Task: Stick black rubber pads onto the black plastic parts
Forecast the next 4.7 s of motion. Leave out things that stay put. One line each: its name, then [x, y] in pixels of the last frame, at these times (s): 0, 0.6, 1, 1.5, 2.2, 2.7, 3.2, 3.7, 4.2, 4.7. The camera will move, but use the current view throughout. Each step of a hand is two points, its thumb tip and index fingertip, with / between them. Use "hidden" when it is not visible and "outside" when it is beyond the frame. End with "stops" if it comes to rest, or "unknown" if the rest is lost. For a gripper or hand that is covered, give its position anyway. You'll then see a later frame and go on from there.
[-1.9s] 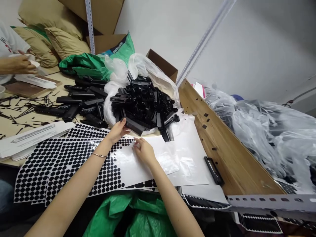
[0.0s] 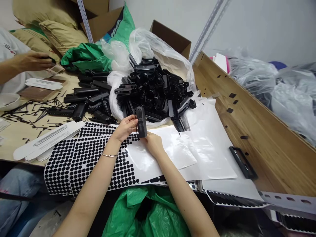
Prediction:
black plastic part: [141, 122] [146, 128] [147, 129] [146, 130] [151, 166] [139, 166] [137, 164] [138, 154] [141, 150] [138, 148]
left hand: [140, 119]/[138, 117] [147, 127]/[144, 125] [148, 129]/[145, 126] [148, 132]/[146, 128] [151, 172]/[147, 168] [139, 165]/[138, 160] [137, 163]/[135, 158] [137, 156]/[137, 147] [143, 153]/[135, 142] [143, 154]/[136, 144]
right hand: [142, 135]/[140, 137] [154, 128]/[153, 130] [150, 130]/[150, 131] [150, 131]/[151, 134] [146, 177]/[149, 168] [182, 144]/[179, 144] [184, 142]/[183, 143] [206, 143]/[205, 144] [146, 146]/[145, 148] [144, 146]/[143, 149]

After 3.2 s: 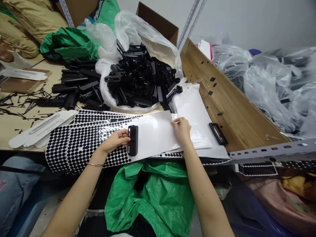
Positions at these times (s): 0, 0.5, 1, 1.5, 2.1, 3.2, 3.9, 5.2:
black plastic part: [133, 140] [134, 133] [136, 130] stops
left hand: [133, 139]/[131, 137] [133, 134]/[132, 128] [137, 132]/[130, 124] [138, 133]/[131, 126] [138, 133]/[131, 127] stops
right hand: [173, 122]/[172, 123] [190, 118]/[189, 120] [140, 125]/[139, 128] stops

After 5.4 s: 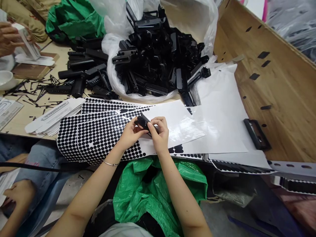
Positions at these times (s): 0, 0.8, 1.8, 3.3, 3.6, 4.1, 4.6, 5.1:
black plastic part: [146, 124] [147, 125] [173, 157] hidden hidden hidden hidden hidden
black plastic part: hidden hidden hidden [160, 92] [151, 95] [149, 122] stops
left hand: [150, 131]/[143, 124] [150, 129]/[142, 127] [151, 144]/[152, 134] [161, 97]/[165, 96] [151, 92]/[150, 95] [154, 126]/[147, 116] [154, 129]/[150, 118] [154, 129]/[150, 119]
right hand: [149, 122]/[149, 125] [147, 124]/[149, 129] [164, 159]/[166, 154] [155, 118]/[155, 112] [154, 117]/[155, 114] [160, 117]/[158, 116] [155, 121]/[154, 125] [153, 123]/[153, 126]

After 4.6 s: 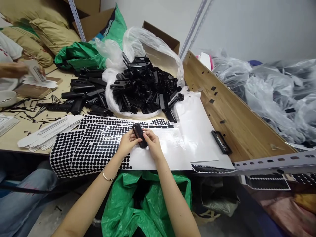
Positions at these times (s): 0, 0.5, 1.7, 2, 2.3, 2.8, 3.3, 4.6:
black plastic part: [140, 135] [139, 135] [135, 131] [130, 129] [137, 139] [144, 139] [142, 139] [146, 141]
left hand: [143, 140]/[140, 131] [143, 140]/[140, 131] [135, 131]/[133, 128] [130, 129]/[128, 128] [137, 139]/[136, 134] [146, 141]/[143, 135] [146, 143]/[140, 134] [147, 142]/[145, 140]
right hand: [144, 132]/[143, 136] [143, 134]/[143, 137] [139, 147]/[141, 135] [140, 159]/[138, 150] [164, 142]/[162, 140] [172, 136]/[171, 135] [177, 128]/[175, 128] [148, 138]/[147, 141]

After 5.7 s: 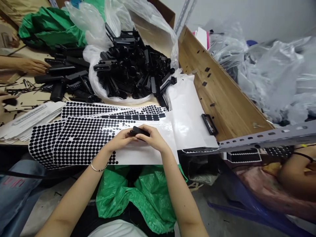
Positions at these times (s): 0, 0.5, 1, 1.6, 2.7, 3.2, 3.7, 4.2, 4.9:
black plastic part: hidden hidden [155, 89] [141, 112] [128, 118] [130, 121] stops
left hand: [139, 136]/[139, 135] [137, 123]/[139, 127] [135, 125]/[137, 127] [135, 125]/[132, 110] [129, 120]/[125, 116] [131, 124]/[127, 120] stops
right hand: [135, 134]/[135, 132] [133, 191]/[127, 177] [152, 97]/[152, 90] [142, 107]/[146, 109] [137, 118]/[137, 119] [134, 120]/[134, 122] [134, 120]/[135, 123] [133, 121]/[142, 123] [117, 183]/[112, 174]

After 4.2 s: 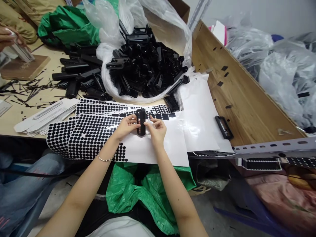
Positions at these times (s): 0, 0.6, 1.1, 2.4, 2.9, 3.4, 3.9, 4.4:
black plastic part: [141, 122] [142, 122] [142, 122] [142, 131] stops
left hand: [143, 125]/[138, 120] [142, 124]/[138, 120] [142, 125]/[139, 121] [144, 125]/[147, 122] stops
right hand: [145, 121]/[153, 124] [134, 185]/[128, 175] [165, 230]/[154, 217] [151, 129]/[153, 132] [149, 128]/[153, 131] [149, 128]/[153, 130] stops

